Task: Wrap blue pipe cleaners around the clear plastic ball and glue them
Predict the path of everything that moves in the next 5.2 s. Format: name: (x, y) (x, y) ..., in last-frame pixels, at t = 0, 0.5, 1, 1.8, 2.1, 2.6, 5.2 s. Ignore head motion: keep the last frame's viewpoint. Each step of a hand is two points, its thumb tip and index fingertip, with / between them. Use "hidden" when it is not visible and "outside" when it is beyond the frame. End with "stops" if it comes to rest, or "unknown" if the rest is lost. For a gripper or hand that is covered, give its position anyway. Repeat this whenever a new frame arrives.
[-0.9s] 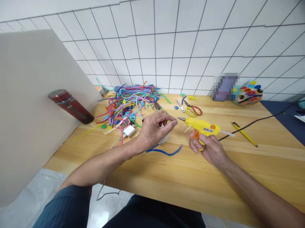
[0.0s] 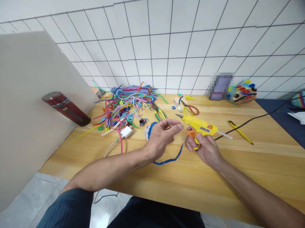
yellow hot glue gun: (200, 126) (198, 128) (197, 128) (195, 132) (195, 132) (194, 133) (196, 128)
left hand: (186, 124)/(179, 126) (186, 123)/(181, 127) (183, 123)/(177, 127) (175, 126)/(174, 129) (175, 126)/(173, 127) (177, 126)/(174, 128) (120, 104)/(138, 111)
right hand: (197, 132)/(188, 133) (194, 134)/(190, 139) (192, 135)/(189, 139) (188, 137)/(186, 138) (188, 137)/(186, 138) (186, 138)/(186, 137) (190, 133)/(190, 137)

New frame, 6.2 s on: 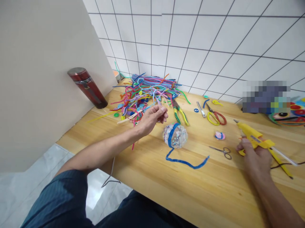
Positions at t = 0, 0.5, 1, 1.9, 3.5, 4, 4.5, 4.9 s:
yellow hot glue gun: (251, 138) (262, 136) (255, 136) (284, 136) hidden (261, 143) (264, 141) (264, 141)
clear plastic ball with blue pipe cleaner: (175, 136) (175, 136) (175, 136) (175, 136) (175, 136) (175, 136) (177, 136) (182, 135)
left hand: (170, 108)/(166, 113) (166, 114)/(162, 113) (160, 148)/(169, 124) (242, 134)/(198, 138) (162, 138)/(164, 131) (166, 150)/(171, 125) (171, 152)/(176, 124) (178, 146)/(187, 124)

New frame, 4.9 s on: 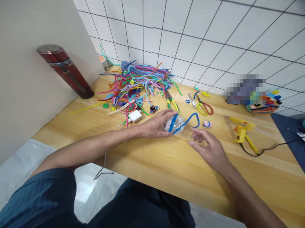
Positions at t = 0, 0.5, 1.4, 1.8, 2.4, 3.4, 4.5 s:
right hand: (189, 139)/(189, 132) (180, 124)/(180, 123) (179, 123)/(180, 123) (178, 123)/(180, 122) (179, 122)/(184, 125) (178, 123)/(184, 125) (178, 122)/(182, 123)

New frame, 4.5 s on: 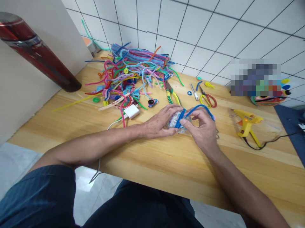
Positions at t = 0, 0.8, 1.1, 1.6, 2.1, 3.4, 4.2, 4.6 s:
left hand: (177, 133)/(186, 111) (176, 136)/(186, 110) (178, 134)/(187, 111) (178, 132)/(188, 111) (178, 133)/(188, 111) (178, 131)/(185, 111) (178, 124)/(181, 108) (177, 127)/(179, 108)

